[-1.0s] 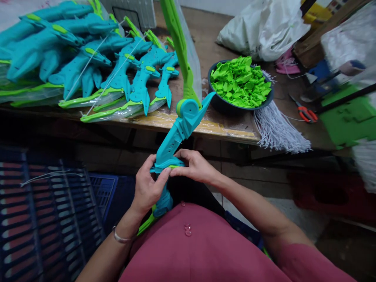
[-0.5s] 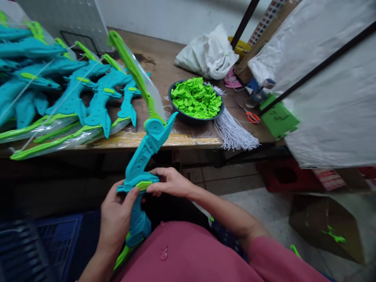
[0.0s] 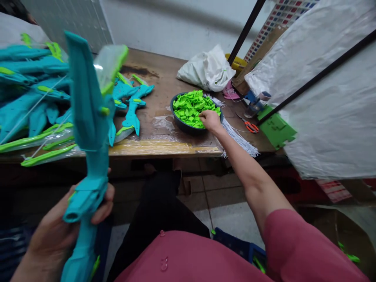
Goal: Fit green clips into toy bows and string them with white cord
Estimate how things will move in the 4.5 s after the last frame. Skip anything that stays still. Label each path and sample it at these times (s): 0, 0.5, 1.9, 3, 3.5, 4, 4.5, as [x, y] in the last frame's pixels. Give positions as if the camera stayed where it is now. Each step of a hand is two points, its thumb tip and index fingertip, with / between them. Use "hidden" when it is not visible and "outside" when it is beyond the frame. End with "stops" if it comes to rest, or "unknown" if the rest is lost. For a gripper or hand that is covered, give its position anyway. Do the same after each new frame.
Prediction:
teal and green toy bow: [87, 200] [117, 197] [133, 228] [140, 240] [151, 244] [159, 247] [144, 220]
green plastic clip: hidden hidden [124, 225] [143, 239] [155, 246] [160, 256] [149, 222]
left hand: [82, 184]/[107, 173] [111, 216]/[135, 184] [119, 228]/[148, 238] [142, 253]/[153, 252] [161, 268]/[152, 260] [163, 270]/[149, 270] [152, 230]/[152, 213]
right hand: [202, 118]/[199, 117] [193, 112]/[198, 115] [136, 217]/[123, 228] [141, 242]/[132, 233] [151, 262]/[147, 237] [158, 269]/[158, 242] [222, 147]/[219, 146]

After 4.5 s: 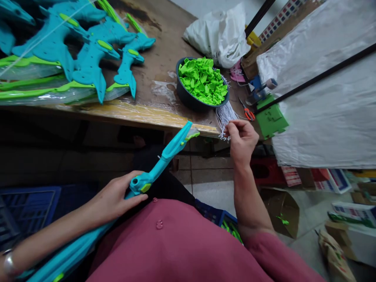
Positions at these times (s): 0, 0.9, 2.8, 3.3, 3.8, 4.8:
teal and green toy bow: [140, 185] [142, 179] hidden hidden [134, 202] [151, 189]
green plastic clip: [145, 187] [144, 178] hidden hidden [133, 209] [153, 194]
white cord: [226, 129] hidden [194, 162] [193, 163] [192, 142] [180, 169]
right hand: [229, 124]/[225, 123] [178, 162]/[178, 165] [201, 145]/[198, 147] [200, 146]/[198, 148] [193, 145]/[195, 142] [193, 151]/[192, 152]

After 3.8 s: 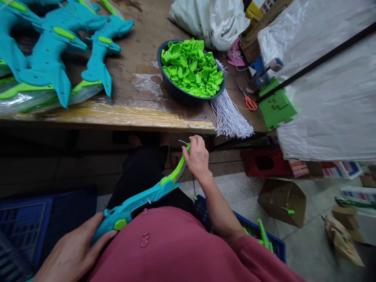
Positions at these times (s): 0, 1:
teal and green toy bow: [117, 219] [132, 207]
green plastic clip: [120, 224] [134, 213]
white cord: [184, 143] [170, 175]
left hand: [113, 228]/[109, 217] outside
right hand: [185, 145]/[187, 142] [183, 154]/[184, 154]

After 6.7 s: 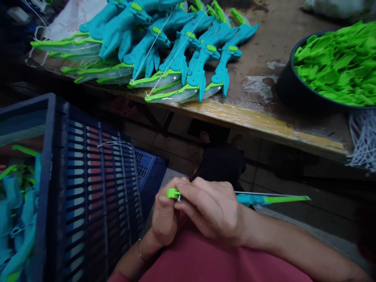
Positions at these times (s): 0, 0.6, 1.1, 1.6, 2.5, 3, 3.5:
teal and green toy bow: hidden hidden [247, 189] [229, 193] [232, 189] stops
white cord: [258, 193] [256, 170] [264, 169] [244, 173] [238, 168] [243, 169] [241, 171]
right hand: [180, 206]/[176, 190] [169, 178]/[171, 179] [183, 180]/[179, 178] [172, 170]/[181, 173] [177, 168]/[173, 172] [179, 162]/[178, 168] [183, 167]/[183, 173]

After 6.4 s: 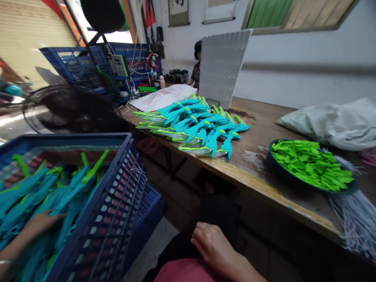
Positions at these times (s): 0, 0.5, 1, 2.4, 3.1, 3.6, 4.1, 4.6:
teal and green toy bow: hidden hidden [230, 179] [252, 199] [250, 202] [238, 183] [230, 178] [233, 175]
green plastic clip: hidden hidden hidden [262, 205] [254, 205] [239, 186] [226, 174] hidden
right hand: [195, 238]/[199, 245] [204, 247]/[211, 250] [305, 175]/[297, 175] [269, 208]/[265, 208] [260, 206]/[258, 200] [275, 184]/[273, 180] [288, 165]/[289, 163] [301, 160]/[298, 159]

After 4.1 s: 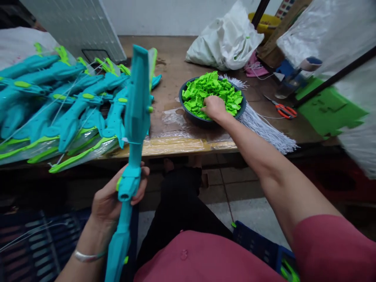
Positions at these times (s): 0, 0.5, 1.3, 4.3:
teal and green toy bow: [129, 185] [127, 181] [177, 231] hidden
left hand: [125, 176]/[144, 164] [127, 197]/[151, 166] [179, 247]/[181, 257] unknown
right hand: [203, 109]/[203, 106] [209, 99]/[206, 98] [184, 229]/[181, 232] [176, 234]/[180, 235]

